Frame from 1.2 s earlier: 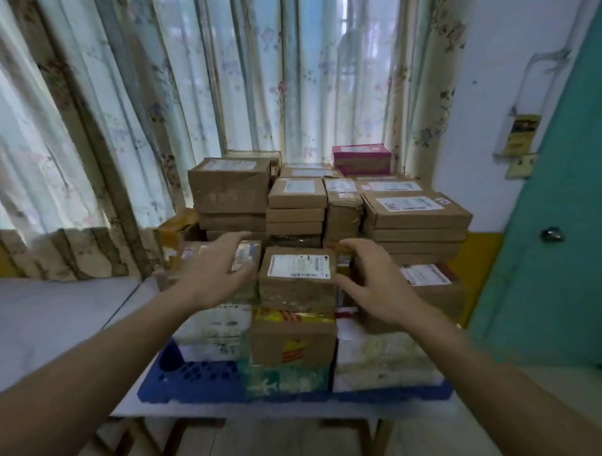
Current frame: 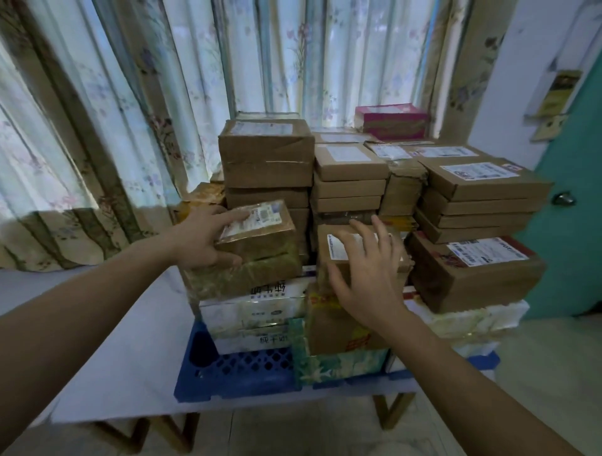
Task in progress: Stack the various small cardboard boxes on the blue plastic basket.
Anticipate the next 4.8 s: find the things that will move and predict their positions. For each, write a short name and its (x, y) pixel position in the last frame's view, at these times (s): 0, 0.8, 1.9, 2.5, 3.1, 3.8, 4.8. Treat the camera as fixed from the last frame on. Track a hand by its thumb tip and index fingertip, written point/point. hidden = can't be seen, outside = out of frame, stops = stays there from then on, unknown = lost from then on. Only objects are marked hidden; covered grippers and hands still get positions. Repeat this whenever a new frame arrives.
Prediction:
tape-wrapped brown box with red-stamped label: (246, 241) (263, 256) (254, 261) stops
left hand: (242, 259)/(249, 208) (258, 274)/(260, 235) (240, 277)/(198, 236) (407, 328)/(399, 248) (403, 332)/(390, 254) (461, 285)/(452, 251) (243, 200)/(233, 181)
right hand: (334, 262)/(339, 236) (324, 282)/(330, 250) (350, 281)/(374, 241) (464, 309)/(479, 263) (554, 222)/(587, 199) (533, 220)/(532, 216) (321, 175)/(321, 132)

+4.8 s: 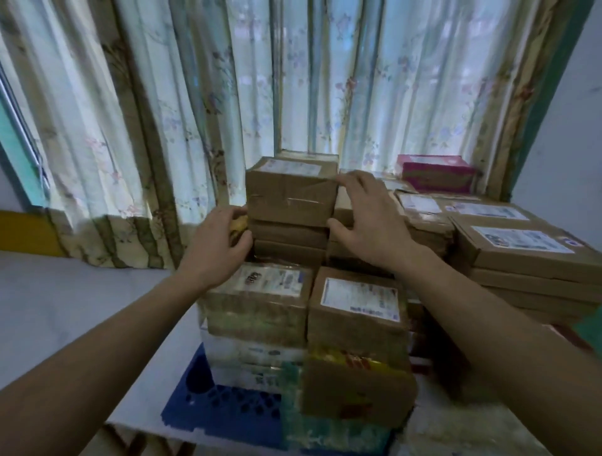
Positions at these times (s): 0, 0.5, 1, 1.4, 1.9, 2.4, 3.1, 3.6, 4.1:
small brown box with orange-yellow tape: (239, 227) (225, 239) (222, 234) (230, 227) (229, 239) stops
left hand: (250, 232)/(245, 213) (219, 235)/(215, 223) (212, 236)/(213, 229) (195, 257)/(201, 264) (209, 258)/(227, 275) (176, 320)/(187, 310) (217, 390)/(225, 389) (279, 379)/(283, 370) (337, 404)/(308, 349)
right hand: (328, 219)/(334, 177) (298, 205)/(293, 163) (191, 258)/(210, 228) (194, 249)/(200, 227) (201, 244)/(209, 219) (219, 352)/(225, 338) (281, 425)/(324, 419) (383, 441)/outside (449, 401)/(462, 426)

